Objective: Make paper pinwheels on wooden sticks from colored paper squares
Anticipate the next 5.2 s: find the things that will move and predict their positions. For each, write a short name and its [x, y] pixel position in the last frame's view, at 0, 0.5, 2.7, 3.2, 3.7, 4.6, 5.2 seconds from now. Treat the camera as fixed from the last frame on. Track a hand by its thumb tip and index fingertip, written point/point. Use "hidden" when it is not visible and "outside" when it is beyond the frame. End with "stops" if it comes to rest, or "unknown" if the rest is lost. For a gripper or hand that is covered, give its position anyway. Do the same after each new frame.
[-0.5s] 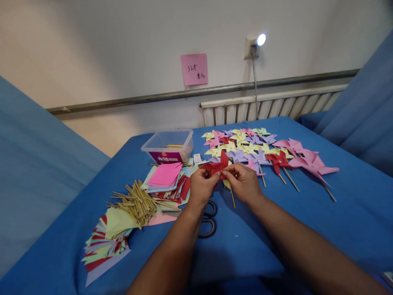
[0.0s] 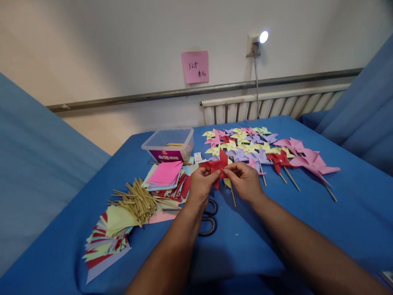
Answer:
red paper pinwheel: [219, 166] [220, 165] [227, 175] [229, 175] [207, 165] [218, 169] [219, 166]
wooden stick: hidden hidden hidden hidden [211, 147] [237, 162] [235, 158]
left hand: [223, 171]/[217, 172] [222, 171]/[219, 172] [222, 171]/[222, 171] [228, 176]/[225, 177] [214, 168]/[212, 166] [219, 175]/[219, 175] [217, 168]/[216, 168]
right hand: [225, 170]/[225, 172] [225, 170]/[225, 172] [167, 219]/[162, 223] unknown

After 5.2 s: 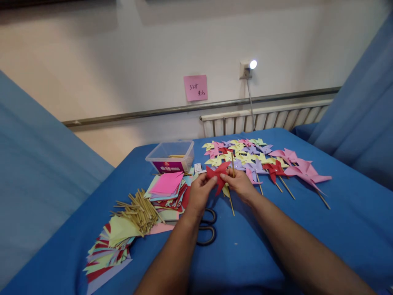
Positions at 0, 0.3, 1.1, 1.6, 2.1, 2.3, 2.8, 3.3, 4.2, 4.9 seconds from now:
red paper pinwheel: [219, 175] [217, 177] [195, 170] [195, 170] [199, 171] [197, 172] [196, 172] [206, 172] stops
wooden stick: [233, 168] [230, 170] [214, 188] [215, 190] [218, 198] [223, 197] [226, 197] [220, 195] stops
left hand: [217, 178]/[216, 178] [220, 182]/[218, 181] [197, 171]/[196, 171] [196, 170]/[195, 170] [202, 172]/[200, 171] [201, 173]/[199, 172] [199, 173]/[194, 173] [211, 177]/[205, 174] stops
right hand: [220, 175]/[226, 179] [218, 177]/[224, 181] [212, 185]/[208, 193] [213, 187]/[208, 193] [210, 186]/[212, 190] [214, 182]/[215, 183] [218, 180]/[218, 182] [216, 181]/[216, 184] [216, 182]/[215, 183] [213, 183]/[217, 184]

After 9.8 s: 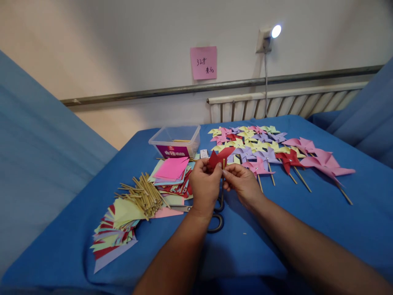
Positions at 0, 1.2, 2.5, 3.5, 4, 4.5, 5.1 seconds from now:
wooden stick: [223, 180] [223, 180] [223, 179] [225, 180] [225, 180] [219, 168] [220, 171]

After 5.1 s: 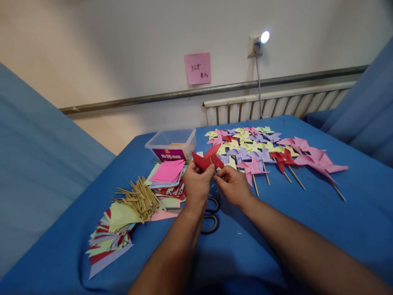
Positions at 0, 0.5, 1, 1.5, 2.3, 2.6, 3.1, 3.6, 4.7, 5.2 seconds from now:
red paper pinwheel: [208, 159] [213, 155] [218, 157] [212, 163] [223, 167] [225, 167] [223, 171] [222, 171] [215, 168] [215, 169]
wooden stick: [214, 173] [218, 172] [216, 183] [213, 187] [223, 193] [224, 194] [221, 193] [221, 196] [218, 192] [217, 192]
left hand: [215, 165]/[207, 160] [220, 164]/[211, 158] [211, 159]/[206, 156] [213, 162]/[210, 162] [223, 167]/[220, 166] [224, 168]/[220, 169] [226, 169]/[222, 168] [227, 170]/[222, 173] [216, 167]/[214, 162] [219, 168]/[217, 164]
right hand: [213, 177]/[217, 180] [218, 172]/[218, 175] [214, 173]/[216, 176] [219, 174]/[219, 173] [225, 164]/[226, 167] [231, 158]/[228, 162] [226, 166]/[221, 162] [228, 164]/[224, 162] [215, 182]/[214, 157] [217, 177]/[218, 157]

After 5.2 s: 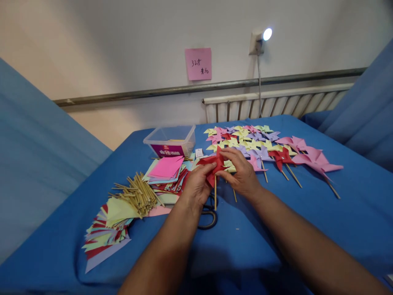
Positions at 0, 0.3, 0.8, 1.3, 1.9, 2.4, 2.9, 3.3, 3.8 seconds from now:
right hand: [216, 173]/[218, 153] [218, 172]/[220, 153] [218, 172]/[225, 153] [221, 164]/[224, 164] [223, 164]/[223, 160] [223, 164]/[226, 158] [222, 168]/[224, 165] stops

